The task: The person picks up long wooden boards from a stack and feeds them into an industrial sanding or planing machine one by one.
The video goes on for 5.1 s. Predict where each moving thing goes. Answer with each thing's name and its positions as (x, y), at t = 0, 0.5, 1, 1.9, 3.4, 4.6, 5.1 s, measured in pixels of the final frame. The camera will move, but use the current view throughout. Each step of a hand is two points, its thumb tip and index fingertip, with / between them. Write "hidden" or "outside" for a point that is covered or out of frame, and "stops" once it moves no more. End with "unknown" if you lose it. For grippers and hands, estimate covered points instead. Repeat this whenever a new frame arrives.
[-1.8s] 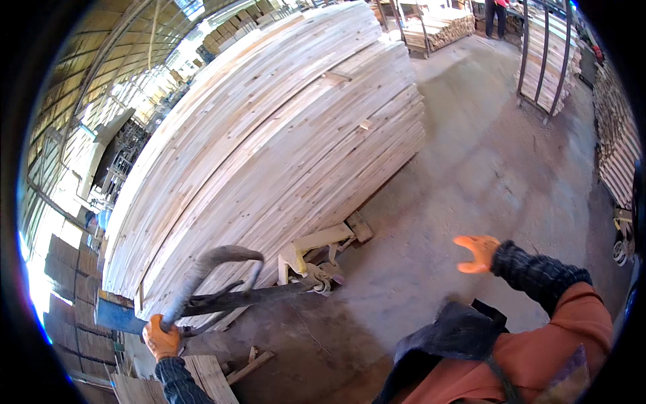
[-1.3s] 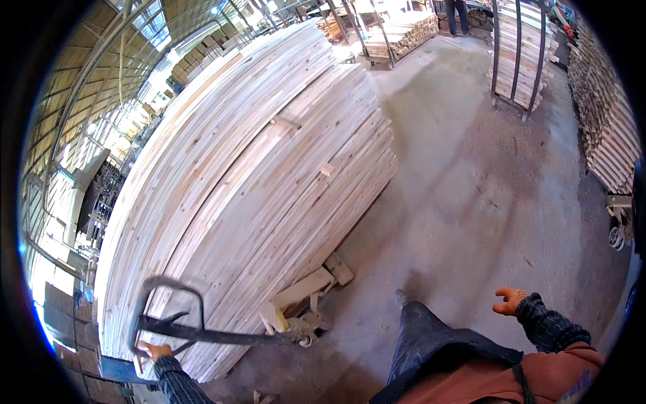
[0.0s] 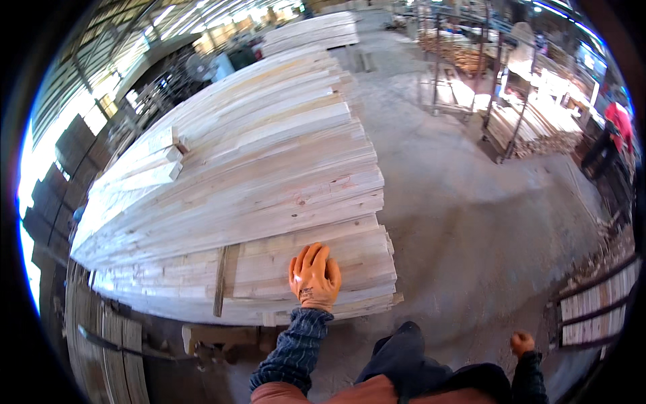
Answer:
left hand: (327, 259)/(326, 251) (325, 266)/(324, 255) (344, 327)/(330, 330) (361, 147)/(363, 153) (243, 122)/(233, 119) (160, 166)/(154, 167) (153, 160)/(151, 165)
right hand: (512, 337)/(514, 333) (477, 260)/(475, 258) (476, 200)/(474, 203) (432, 127)/(434, 130) (283, 91)/(284, 90) (207, 137)/(209, 140) (175, 159)/(177, 161)

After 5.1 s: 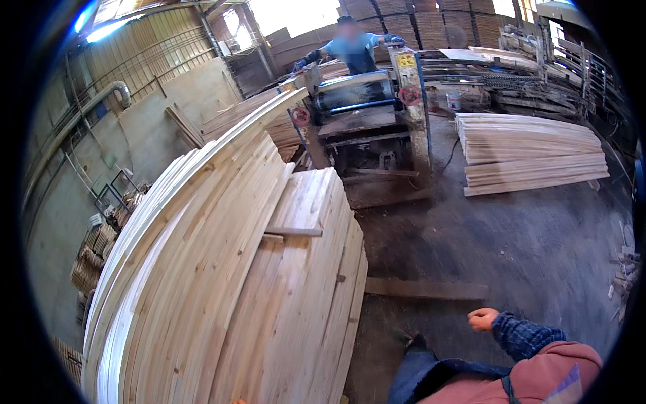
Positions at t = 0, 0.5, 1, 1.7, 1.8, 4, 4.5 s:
bundle of long pale wooden boards: (170, 202) (170, 202) (170, 202) (170, 202) (170, 202) (202, 260) (301, 214)
left hand: outside (254, 387)/(248, 388) (284, 276)/(278, 281) (282, 266)/(277, 269) (282, 266)/(277, 269) (186, 241)/(171, 207) (235, 250)/(214, 237)
right hand: (471, 322)/(469, 321) (417, 252)/(418, 253) (345, 171)/(342, 164) (210, 181)/(181, 184) (209, 181)/(180, 184) (332, 104)/(320, 90) (334, 143)/(311, 126)

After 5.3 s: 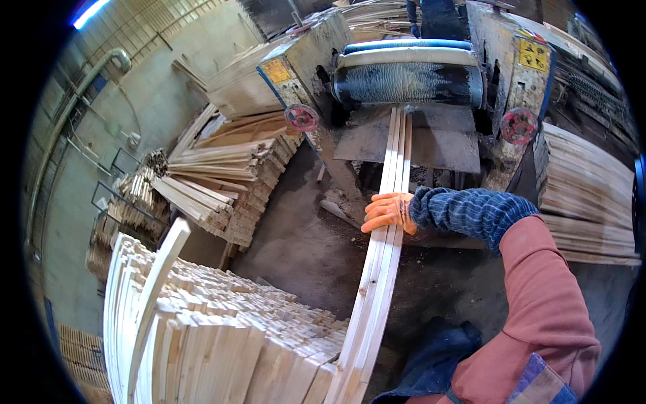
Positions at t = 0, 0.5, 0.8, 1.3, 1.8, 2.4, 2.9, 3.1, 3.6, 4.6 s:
bundle of long pale wooden boards: (371, 303) (393, 275) (397, 279) (400, 304) outside (289, 394) (283, 389) (282, 387) stops
left hand: outside (400, 335)/(371, 328) (412, 308)/(376, 302) outside/(363, 401) outside outside outside outside stops
right hand: (407, 225)/(364, 228) (416, 240)/(376, 243) (409, 282)/(377, 291) (411, 280)/(383, 288) (357, 367)/(307, 375) outside outside outside (315, 378)/(265, 365) (314, 375)/(267, 363)

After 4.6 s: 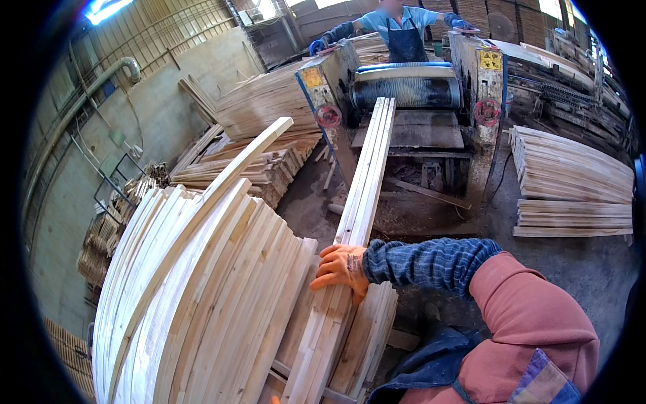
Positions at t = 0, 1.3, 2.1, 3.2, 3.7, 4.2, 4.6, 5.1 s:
bundle of long pale wooden boards: (325, 323) (325, 325) (324, 324) (324, 321) (324, 320) (319, 339) (333, 347) (404, 275)
left hand: outside/(274, 398) outside/(273, 398) outside/(273, 397) outside/(272, 398) outside/(272, 397) outside outside outside
right hand: (358, 301)/(312, 288) (357, 300)/(312, 287) (358, 298)/(311, 286) (355, 301)/(310, 287) (340, 362)/(290, 353) (335, 373)/(291, 368) (352, 367)/(304, 366) (423, 273)/(385, 275)

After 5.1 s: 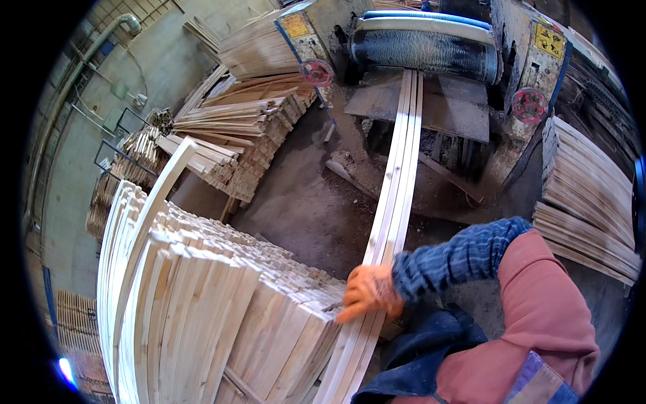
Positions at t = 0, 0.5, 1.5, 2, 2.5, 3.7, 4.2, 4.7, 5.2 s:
bundle of long pale wooden boards: (367, 303) (425, 229) (410, 216) (427, 181) (433, 172) (459, 68) outside stops
left hand: outside (396, 347)/(367, 335) (377, 371)/(344, 359) (374, 380)/(339, 367) (384, 358)/(349, 343) (430, 210)/(401, 193) (435, 169)/(409, 162) (419, 154)/(396, 146) (417, 173)/(396, 167)
right hand: (384, 316)/(333, 319) (421, 260)/(386, 267) (422, 226)/(384, 227) (418, 251)/(380, 262) (412, 278)/(374, 285) (520, 10)/outside outside outside outside

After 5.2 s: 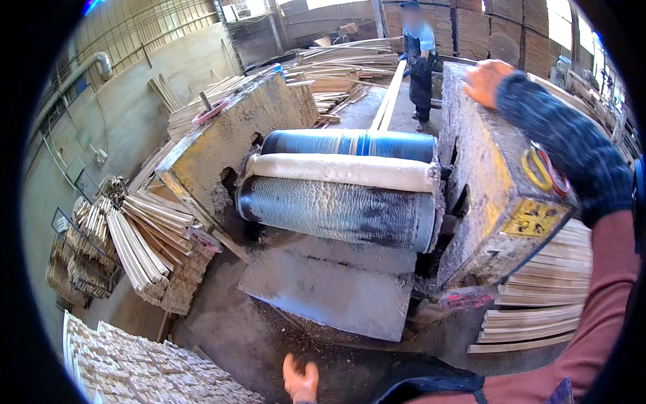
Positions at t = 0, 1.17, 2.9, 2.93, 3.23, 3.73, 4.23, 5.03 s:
left hand: (317, 363)/(297, 352) outside outside outside outside outside unknown
right hand: (480, 89)/(490, 79) (267, 138)/(266, 121) (172, 204)/(164, 192) (172, 204)/(164, 192) (138, 336)/(125, 323) (100, 373)/(110, 371) (121, 400)/(112, 393) (113, 382)/(114, 352)

